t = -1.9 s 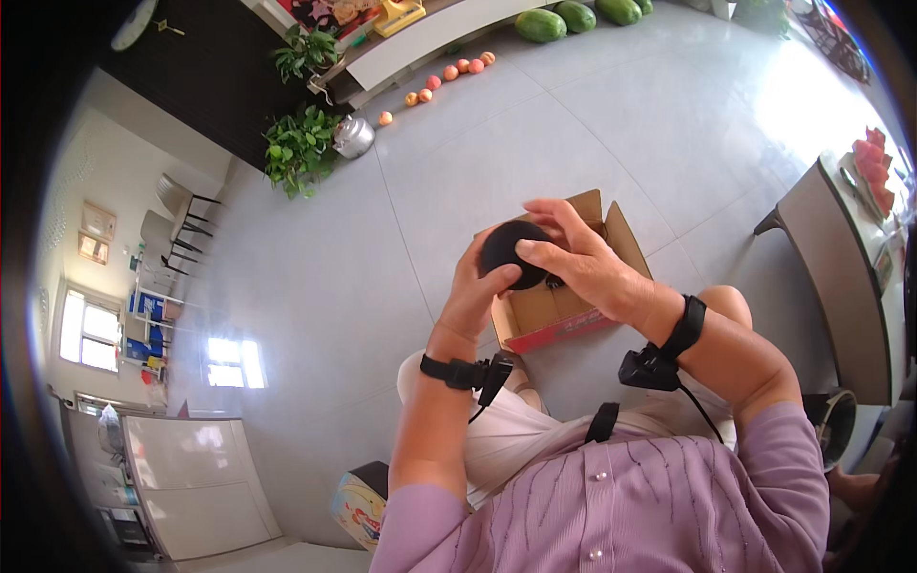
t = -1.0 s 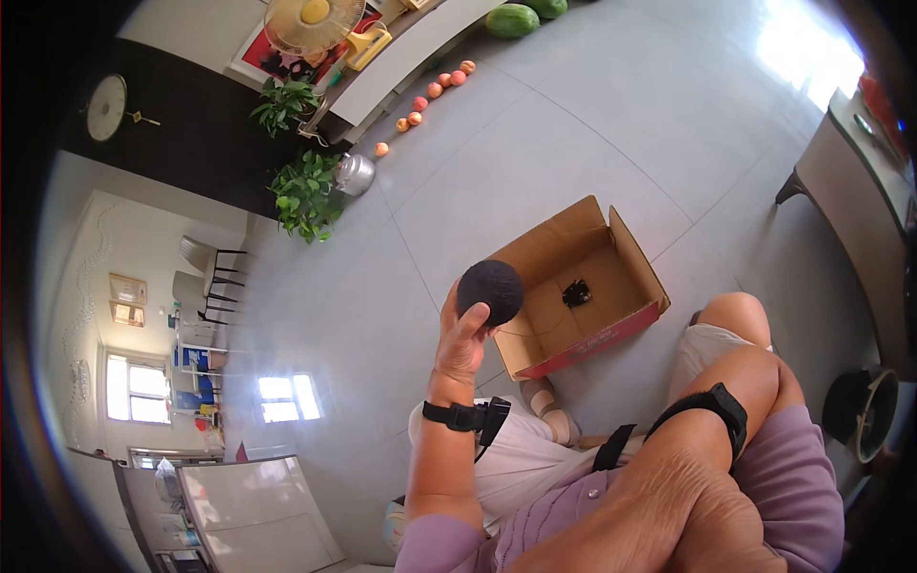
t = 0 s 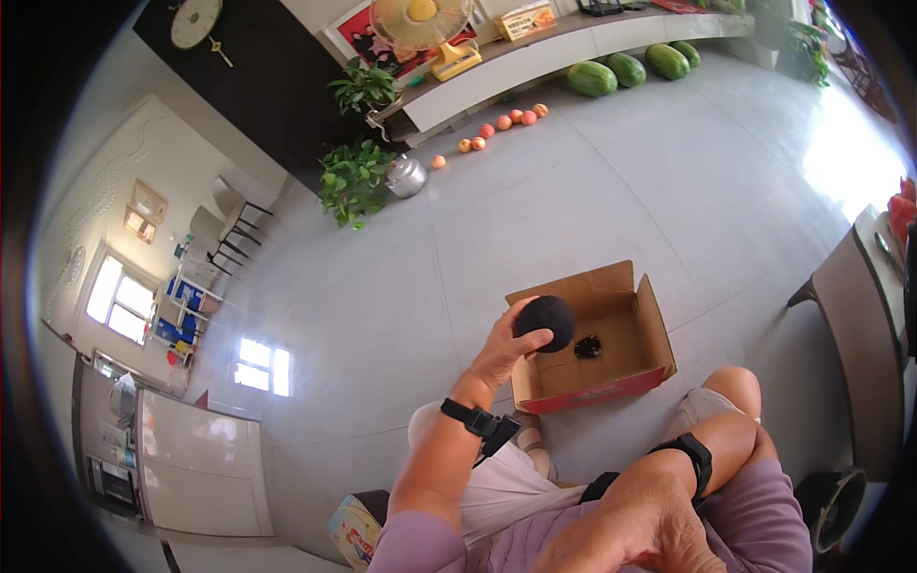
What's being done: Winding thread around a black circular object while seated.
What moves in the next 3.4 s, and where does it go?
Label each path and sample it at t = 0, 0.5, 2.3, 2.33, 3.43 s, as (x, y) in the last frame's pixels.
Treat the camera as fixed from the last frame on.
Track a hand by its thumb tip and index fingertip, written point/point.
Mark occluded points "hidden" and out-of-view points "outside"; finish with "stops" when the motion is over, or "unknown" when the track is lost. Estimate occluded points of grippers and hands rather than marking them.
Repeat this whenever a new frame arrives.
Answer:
left hand: (549, 331)/(545, 302) (559, 335)/(555, 302) (568, 342)/(571, 301) (566, 345)/(570, 304) (532, 354)/(532, 352)
right hand: outside outside (576, 318)/(568, 293) (575, 321)/(568, 296) (559, 352)/(561, 298)

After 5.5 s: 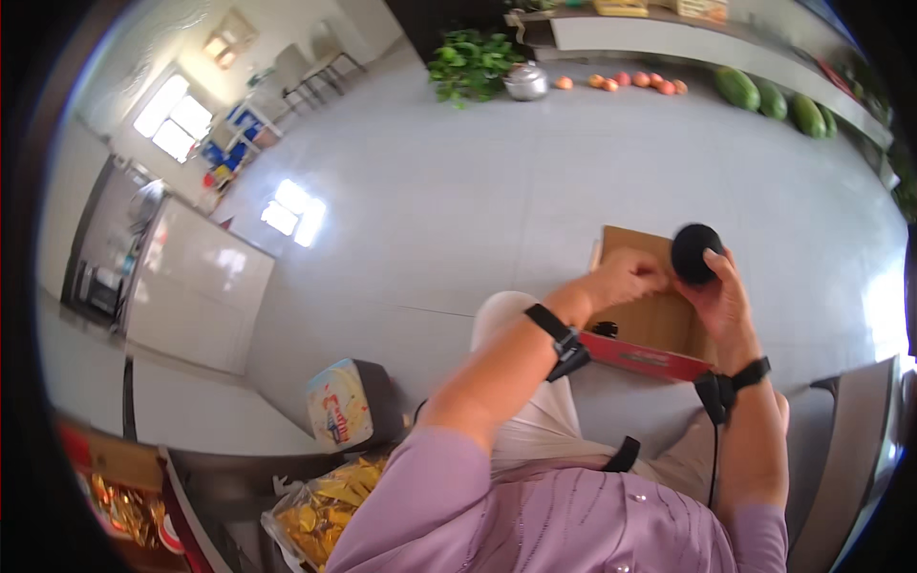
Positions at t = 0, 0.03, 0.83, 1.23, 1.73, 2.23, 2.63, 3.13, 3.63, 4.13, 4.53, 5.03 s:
black thread ball: (696, 254) (696, 255) (649, 293) (685, 254) (649, 297) (666, 275) (702, 257) (640, 305) (693, 254) (657, 284) (639, 308) (671, 269)
small black and white thread spool: (606, 329) (606, 329) (606, 329) (618, 330) (635, 330) (631, 326) (632, 319) (624, 321) (616, 324) (648, 325) (640, 319) (631, 312)
left hand: (661, 276)/(658, 284) (667, 282)/(662, 290) (652, 251)/(644, 261) (656, 269)/(648, 275) (655, 267)/(649, 268) (652, 258)/(645, 263) (661, 300)/(659, 302) (651, 268)/(643, 272) (646, 278)/(638, 284) (643, 281)/(637, 279) (642, 278)/(632, 277) (632, 256)/(628, 267)
right hand: (704, 255)/(698, 235) (707, 255)/(703, 239) (676, 296)/(648, 255) (703, 256)/(689, 238) (654, 305)/(656, 266) (694, 280)/(665, 244) (709, 249)/(711, 242) (651, 310)/(644, 276) (713, 251)/(697, 239) (647, 293)/(663, 261) (646, 308)/(636, 281) (703, 272)/(672, 241)

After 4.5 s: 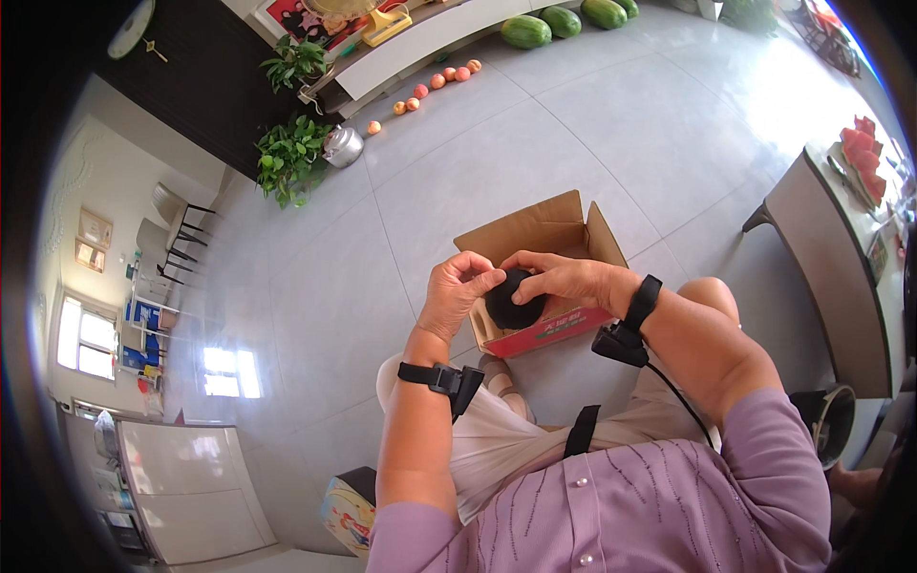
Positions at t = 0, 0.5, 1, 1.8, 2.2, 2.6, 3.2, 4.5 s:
black thread ball: (514, 298) (510, 253) (525, 205) (562, 175) (539, 206) (524, 232) (520, 246) (506, 254)
small black and white thread spool: (524, 305) (512, 305) (502, 299) (546, 308) (546, 308) (546, 308) (546, 308) (523, 326)
left hand: (501, 272)/(493, 275) (483, 258)/(486, 268) (495, 263)/(497, 265) (502, 276)/(501, 278) (515, 277)/(515, 274) (505, 279)/(505, 273) (500, 270)/(501, 267) (489, 259)/(495, 251)
right hand: (516, 297)/(501, 275) (538, 237)/(500, 225) (544, 191)/(529, 189) (571, 164)/(571, 161) (534, 203)/(558, 182) (514, 237)/(533, 208) (514, 249)/(525, 220) (518, 250)/(501, 224)

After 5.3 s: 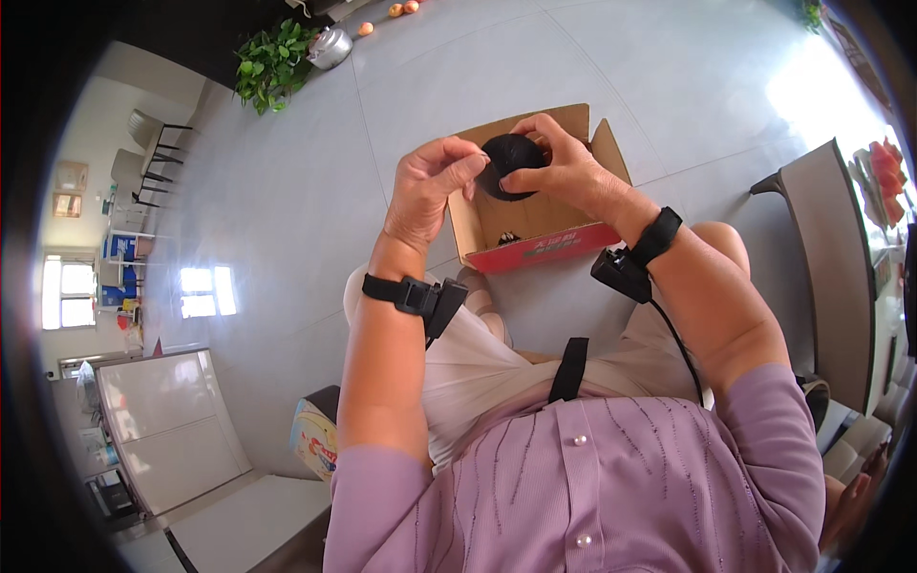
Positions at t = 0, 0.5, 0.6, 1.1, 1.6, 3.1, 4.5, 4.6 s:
black thread ball: (512, 166) (498, 189) (498, 183) (523, 133) (500, 197) (503, 176) (515, 137) (526, 129)
small black and white thread spool: (507, 239) (512, 238) (514, 237) (510, 240) (491, 243) (493, 241) (495, 219) (496, 216)
left hand: (481, 163)/(482, 156) (478, 148)/(479, 152) (477, 147)/(481, 152) (514, 198)/(513, 198) (491, 160)/(488, 163) (486, 150)/(482, 152) (485, 159)/(494, 155) (495, 167)/(500, 168)
right hand: (508, 183)/(513, 139) (510, 195)/(492, 154) (514, 188)/(491, 148) (528, 133)/(537, 110) (507, 212)/(497, 169) (513, 176)/(507, 145) (526, 131)/(516, 116) (532, 119)/(529, 107)

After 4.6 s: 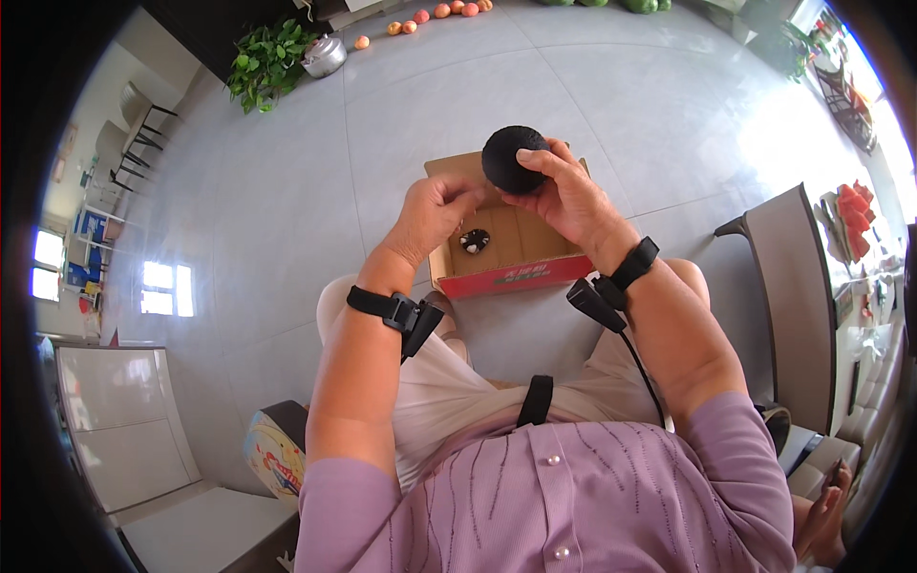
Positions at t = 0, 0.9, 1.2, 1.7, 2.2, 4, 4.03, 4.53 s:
black thread ball: (516, 159) (482, 213) (498, 172) (514, 168) (485, 212) (496, 183) (498, 177) (511, 176)
small black and white thread spool: (474, 241) (511, 255) (512, 251) (528, 260) (509, 259) (516, 260) (516, 262) (529, 258)
left hand: (481, 193)/(485, 195) (467, 172)/(467, 174) (468, 187)/(475, 184) (499, 223)/(499, 220) (471, 181)/(466, 180) (463, 182)/(464, 184) (465, 183)/(465, 186) (488, 218)/(484, 217)
right hand: (525, 150)/(520, 139) (498, 216)/(476, 182) (519, 173)/(501, 143) (513, 169)/(527, 147) (492, 212)/(485, 186) (525, 179)/(491, 155) (525, 174)/(496, 151) (507, 178)/(520, 150)

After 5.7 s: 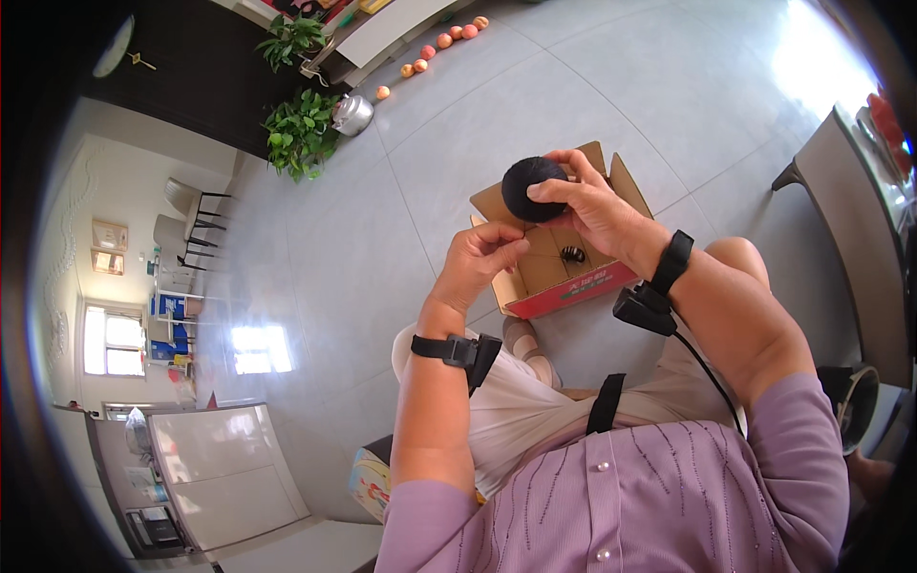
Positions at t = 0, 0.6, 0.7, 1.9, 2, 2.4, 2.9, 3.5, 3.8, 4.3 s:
black thread ball: (536, 189) (522, 257) (522, 257) (523, 250) (522, 255) (513, 235) (539, 190) (519, 254) (517, 217) (526, 198)
small black and white thread spool: (573, 255) hidden hidden hidden hidden hidden (565, 236) hidden hidden hidden
left hand: (525, 244)/(524, 246) (501, 232)/(496, 230) (499, 231)/(495, 228) (500, 236)/(496, 235) (500, 231)/(496, 232) (484, 216)/(489, 222) (526, 255)/(524, 254) (495, 223)/(494, 226) (488, 219)/(495, 219) (524, 237)/(519, 223)
right hand: (535, 189)/(542, 161) (528, 262)/(508, 229) (529, 259)/(506, 230) (519, 261)/(511, 220) (520, 267)/(509, 232) (523, 224)/(501, 207) (536, 183)/(549, 161) (524, 262)/(506, 230) (533, 215)/(506, 194) (530, 193)/(531, 170)

